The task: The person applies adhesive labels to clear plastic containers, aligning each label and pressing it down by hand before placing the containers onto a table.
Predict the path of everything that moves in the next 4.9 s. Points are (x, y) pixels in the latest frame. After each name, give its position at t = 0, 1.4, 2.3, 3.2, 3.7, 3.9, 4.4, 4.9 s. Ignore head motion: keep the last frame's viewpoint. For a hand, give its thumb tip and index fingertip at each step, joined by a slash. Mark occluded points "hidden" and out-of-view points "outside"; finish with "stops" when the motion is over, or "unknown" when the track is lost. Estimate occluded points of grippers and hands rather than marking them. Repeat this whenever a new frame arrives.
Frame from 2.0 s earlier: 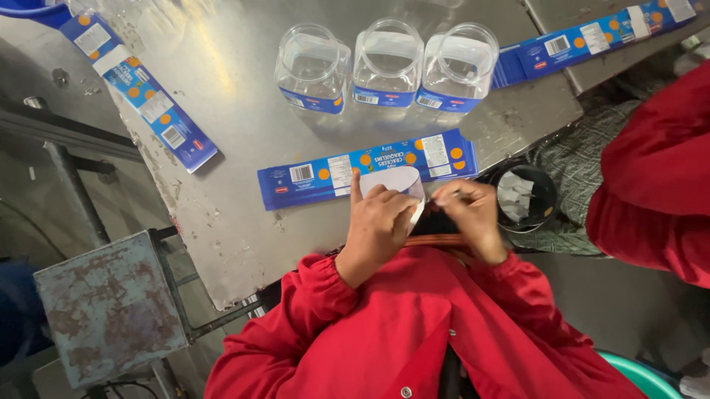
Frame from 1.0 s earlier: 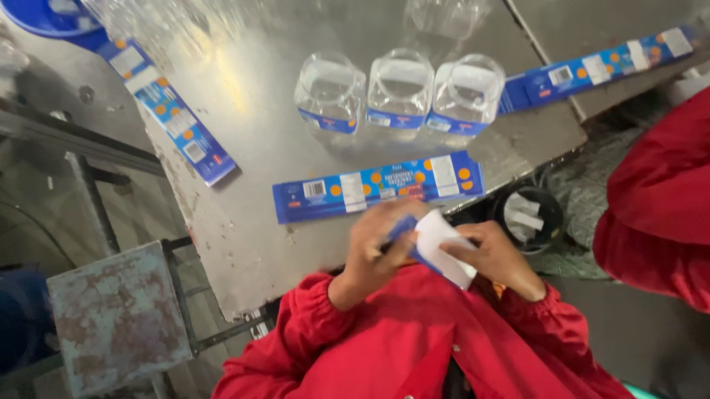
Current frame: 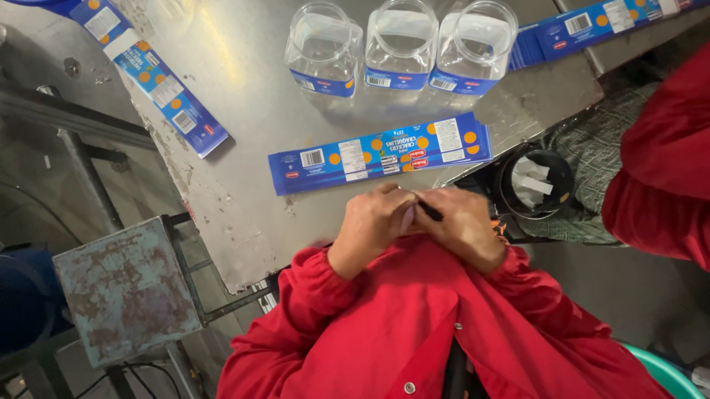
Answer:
clear plastic jar: hidden hidden hidden (203, 84) (393, 227) (407, 235) (430, 187) (420, 150)
blue cracker label: (408, 217) (387, 222) (520, 208) (520, 172) (455, 242) (436, 233) (427, 190) (419, 156)
left hand: (407, 208)/(409, 200) (371, 197)/(375, 205) (239, 76)/(226, 70) (158, 85)/(147, 83) (383, 232)/(395, 205) (393, 237)/(398, 213) (391, 198)/(394, 158) (390, 162)/(378, 125)
right hand: (416, 208)/(418, 192) (477, 187)/(478, 169) (632, 174)/(617, 154) (545, 145)/(539, 137) (451, 212)/(447, 208) (424, 229)/(426, 223) (465, 190)/(461, 158) (429, 216)/(422, 202)

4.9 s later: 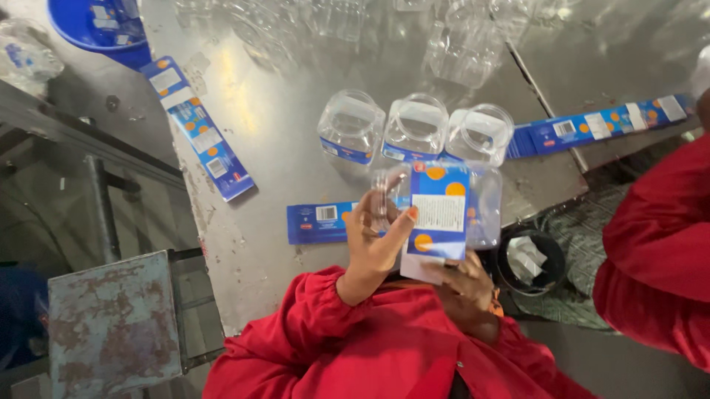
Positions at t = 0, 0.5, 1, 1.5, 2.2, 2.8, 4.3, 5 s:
clear plastic jar with blue label: (351, 127) (351, 127) (351, 127) (351, 127) (351, 127) (334, 89) hidden hidden
clear plastic jar with blue label: (415, 129) (415, 129) (415, 129) (415, 129) (415, 129) (393, 103) hidden hidden
clear plastic jar with blue label: (479, 135) (479, 135) (479, 135) (477, 126) (431, 154) (392, 174) hidden hidden
clear plastic jar: (442, 206) (444, 224) (431, 228) (377, 170) (333, 139) (332, 157) hidden hidden
blue cracker label: (437, 213) (450, 223) (447, 234) (402, 208) (342, 172) (328, 181) hidden hidden
blue cracker label: hidden hidden hidden hidden hidden hidden (439, 211) (421, 214)
left hand: (416, 213)/(407, 182) (429, 248)/(425, 205) (436, 239)/(425, 198) (411, 187)/(399, 159) (348, 157)/(345, 149) (315, 100)/(302, 73) (457, 221)/(462, 208) (413, 224)/(402, 220)
right hand: (441, 270)/(435, 256) (441, 269)/(443, 264) (451, 237)/(460, 227) (476, 120)/(509, 78) (419, 116)/(356, 93) (378, 140)/(343, 137) (596, 284)/(603, 267) (436, 198)/(444, 165)

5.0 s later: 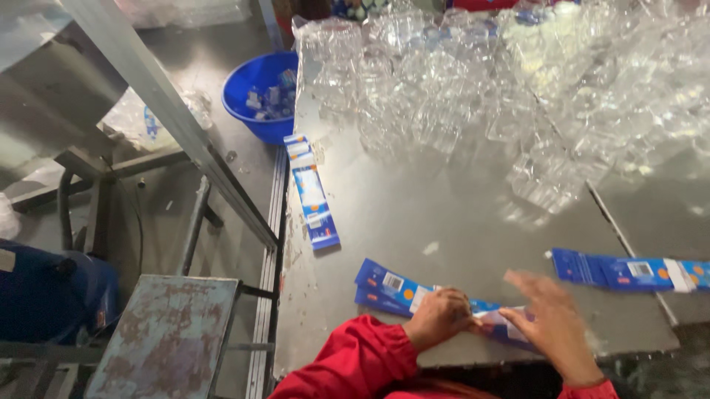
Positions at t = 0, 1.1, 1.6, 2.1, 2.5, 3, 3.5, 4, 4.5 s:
blue cracker label: (488, 318) (501, 328) (479, 318) (482, 315) (475, 317) (476, 359) (475, 315) (444, 356) (459, 351)
left hand: (478, 327)/(465, 319) (470, 344)/(466, 334) (450, 332)/(459, 334) (461, 336)/(459, 336) (464, 321)/(456, 315) (451, 314)/(444, 294) (412, 289)/(408, 281) (456, 346)/(460, 337) (466, 338)/(467, 334)
right hand: (509, 306)/(521, 275) (492, 334)/(489, 330) (488, 321)/(476, 320) (478, 331)/(474, 328) (522, 322)/(517, 317) (487, 349)/(485, 348) (534, 345)/(534, 338) (467, 351)/(467, 349) (491, 331)/(479, 333)

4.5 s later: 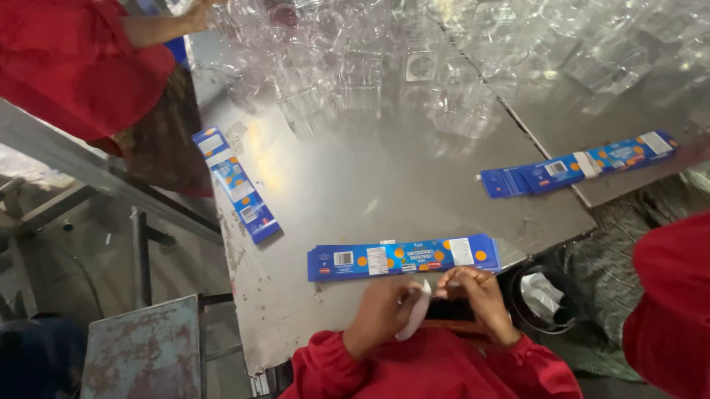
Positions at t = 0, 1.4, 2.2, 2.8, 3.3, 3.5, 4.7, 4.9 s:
blue cracker label: (415, 310) (455, 292) (529, 291) (547, 298) (563, 312) (557, 314) (459, 277) (460, 262)
clear plastic jar: hidden hidden (398, 184) (350, 184) (394, 259) (392, 266) (470, 273) (466, 261)
left hand: (418, 296)/(419, 292) (414, 264)/(411, 243) (391, 203)/(407, 161) (373, 204)/(378, 186) (404, 264)/(379, 210) (397, 261)/(373, 212) (440, 275)/(443, 237) (444, 253)/(438, 233)
right hand: (444, 280)/(434, 284) (474, 288)/(469, 281) (551, 293)/(551, 289) (563, 302)/(563, 301) (591, 292)/(586, 284) (581, 295)/(577, 290) (501, 277)/(505, 274) (497, 294)/(491, 284)

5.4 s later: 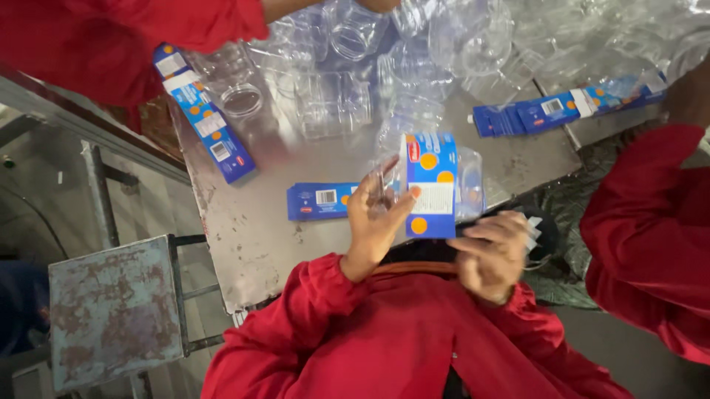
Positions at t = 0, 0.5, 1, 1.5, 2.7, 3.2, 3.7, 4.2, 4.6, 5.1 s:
blue cracker label: (430, 188) (446, 224) (435, 213) (446, 229) hidden (262, 138) stops
clear plastic jar: (433, 183) (450, 215) (434, 202) (440, 231) (265, 132) (257, 118) stops
blue cracker label: hidden hidden hidden hidden (381, 192) (380, 191) (377, 187) (457, 140) (401, 239) (374, 217)
left hand: (415, 196)/(399, 164) (428, 231)/(415, 184) (414, 217)/(391, 180) (420, 267)/(406, 208) (307, 158)/(284, 133) (391, 209)/(387, 188) (387, 203)/(383, 200) (372, 209)/(368, 183) (407, 256)/(410, 249) (402, 250)/(407, 244)
right hand: (465, 248)/(457, 238) (468, 207)/(479, 177) (430, 263)/(433, 257) (436, 288)/(437, 281) (462, 230)/(462, 213) (452, 212)/(461, 187) (446, 190)/(451, 162) (530, 199)/(524, 201) (424, 246)/(421, 241) (439, 224)/(426, 225)

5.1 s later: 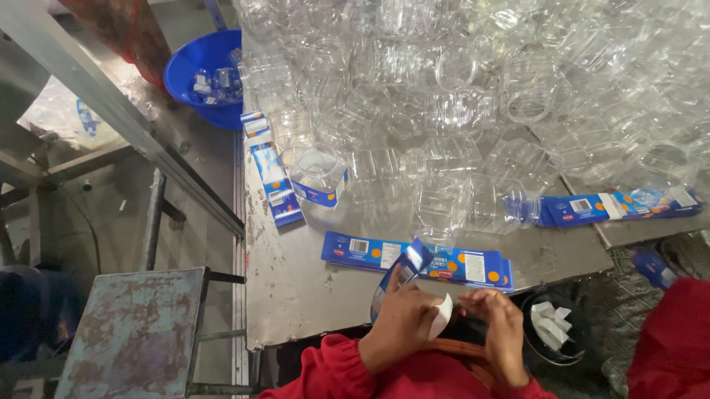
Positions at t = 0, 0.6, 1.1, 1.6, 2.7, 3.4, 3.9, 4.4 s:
blue cracker label: (413, 277) (416, 271) (429, 279) (434, 292) (449, 338) (433, 337) (426, 307) (461, 296)
left hand: (435, 313)/(441, 309) (444, 302)/(445, 294) (436, 295)/(438, 289) (432, 291)/(425, 285) (440, 319)/(439, 299) (431, 319)/(431, 316) (420, 297)/(419, 293) (449, 292)/(448, 282)
right hand: (473, 296)/(461, 295) (475, 303)/(473, 290) (502, 289)/(497, 285) (472, 307)/(459, 293) (464, 337)/(467, 340) (448, 320)/(441, 322) (551, 299)/(550, 304) (463, 332)/(461, 320)

